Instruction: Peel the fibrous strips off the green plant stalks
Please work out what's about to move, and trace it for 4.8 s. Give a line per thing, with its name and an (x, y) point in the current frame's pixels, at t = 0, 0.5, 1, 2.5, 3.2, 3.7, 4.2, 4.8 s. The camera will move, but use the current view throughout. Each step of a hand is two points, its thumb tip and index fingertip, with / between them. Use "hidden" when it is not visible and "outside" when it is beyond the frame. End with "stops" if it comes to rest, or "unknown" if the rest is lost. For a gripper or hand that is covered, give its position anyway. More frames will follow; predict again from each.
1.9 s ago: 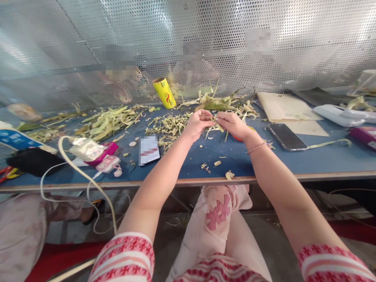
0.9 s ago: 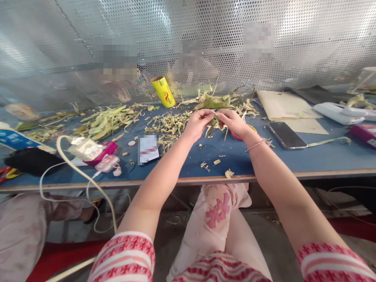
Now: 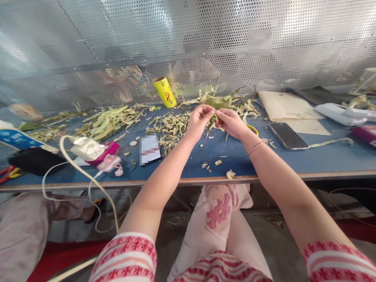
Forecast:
left hand: (216, 110)/(213, 110) (218, 114)/(216, 112) (218, 116)/(215, 111) (215, 116)/(214, 116) (218, 113)/(214, 115) (220, 113)/(217, 115) (219, 113)/(218, 113) (220, 113)/(218, 118)
right hand: (215, 110)/(217, 118) (217, 110)/(216, 118) (217, 113)/(220, 122) (214, 112)/(216, 121) (219, 112)/(217, 110) (220, 114)/(211, 111) (221, 115)/(211, 115) (219, 119)/(210, 112)

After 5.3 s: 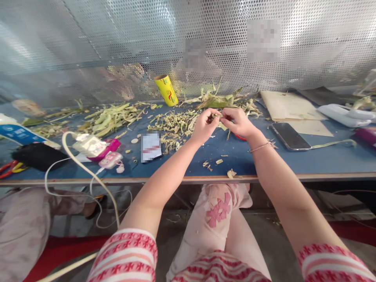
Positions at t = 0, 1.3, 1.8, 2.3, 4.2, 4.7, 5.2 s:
green plant stalk: (219, 117) (210, 124) (208, 124) (212, 121) (217, 117) (220, 121) (225, 121)
left hand: (221, 115)/(220, 116) (213, 119)/(212, 116) (213, 119)/(212, 123) (213, 119)/(211, 120) (216, 120)/(212, 125) (215, 120)/(213, 118) (149, 132)/(153, 133)
right hand: (219, 120)/(228, 122) (216, 123)/(218, 127) (217, 123)/(223, 126) (216, 121)/(220, 124) (219, 114)/(225, 118) (221, 116)/(227, 118) (224, 116)/(229, 119)

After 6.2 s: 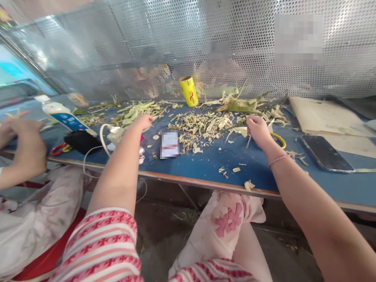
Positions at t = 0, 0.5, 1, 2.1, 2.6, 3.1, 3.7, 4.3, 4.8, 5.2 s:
green plant stalk: (247, 129) (246, 128) (247, 129) (245, 125) (247, 124) (247, 124) (239, 126) (239, 126) (236, 125) (233, 124)
right hand: (245, 121)/(250, 124) (247, 120)/(251, 125) (247, 120)/(251, 125) (248, 118)/(253, 123) (248, 119)/(253, 124) (248, 119)/(252, 125) (246, 120)/(249, 125) (246, 119)/(250, 124) (242, 119)/(246, 125) (237, 124)/(240, 130)

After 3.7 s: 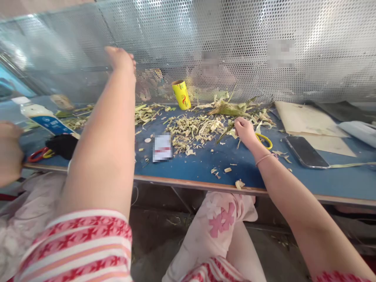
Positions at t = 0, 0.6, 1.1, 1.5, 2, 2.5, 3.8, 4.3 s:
left hand: (125, 42)/(133, 50) (217, 115)/(216, 118) (222, 120)/(222, 121) (222, 117)/(222, 121) (228, 117)/(225, 121) (226, 117)/(224, 120) (228, 113)/(225, 117) (231, 114)/(229, 116)
right hand: (236, 123)/(239, 127) (235, 121)/(239, 127) (232, 122)/(236, 128) (228, 126)/(231, 132) (228, 127)/(224, 121) (226, 128)/(224, 126) (230, 126)/(229, 127) (230, 125)/(231, 126)

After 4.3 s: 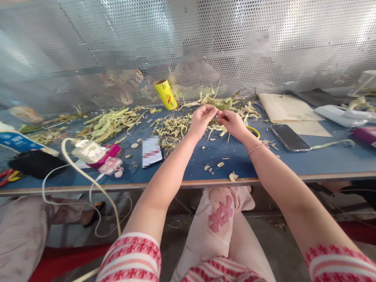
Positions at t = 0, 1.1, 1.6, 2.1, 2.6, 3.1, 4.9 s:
green plant stalk: (216, 119) (217, 121) (218, 119) (218, 120) (216, 120) (214, 123) (228, 123)
left hand: (217, 108)/(216, 111) (219, 115)/(217, 117) (217, 112)/(215, 117) (215, 111)/(213, 115) (217, 111)/(215, 116) (216, 113)/(214, 115) (197, 108)/(195, 118)
right hand: (218, 120)/(219, 121) (216, 117)/(220, 119) (218, 112)/(222, 114) (214, 114)/(220, 118) (214, 121)/(221, 123) (214, 120)/(221, 122) (230, 111)/(236, 114)

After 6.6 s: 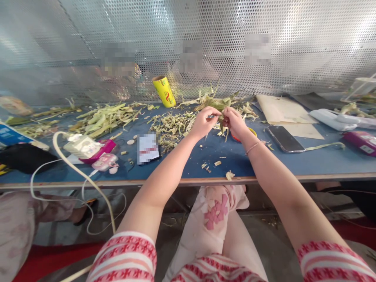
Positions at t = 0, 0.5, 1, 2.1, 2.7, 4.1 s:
green plant stalk: (223, 120) (220, 118) (221, 118) (218, 117) (218, 119) (215, 120)
left hand: (218, 116)/(221, 117) (215, 121)/(217, 119) (221, 118)/(219, 117) (217, 118)/(217, 117) (214, 120)/(216, 119) (211, 122)/(211, 121)
right hand: (221, 112)/(226, 115) (222, 114)/(225, 118) (219, 111)/(221, 114) (217, 121)/(219, 115) stops

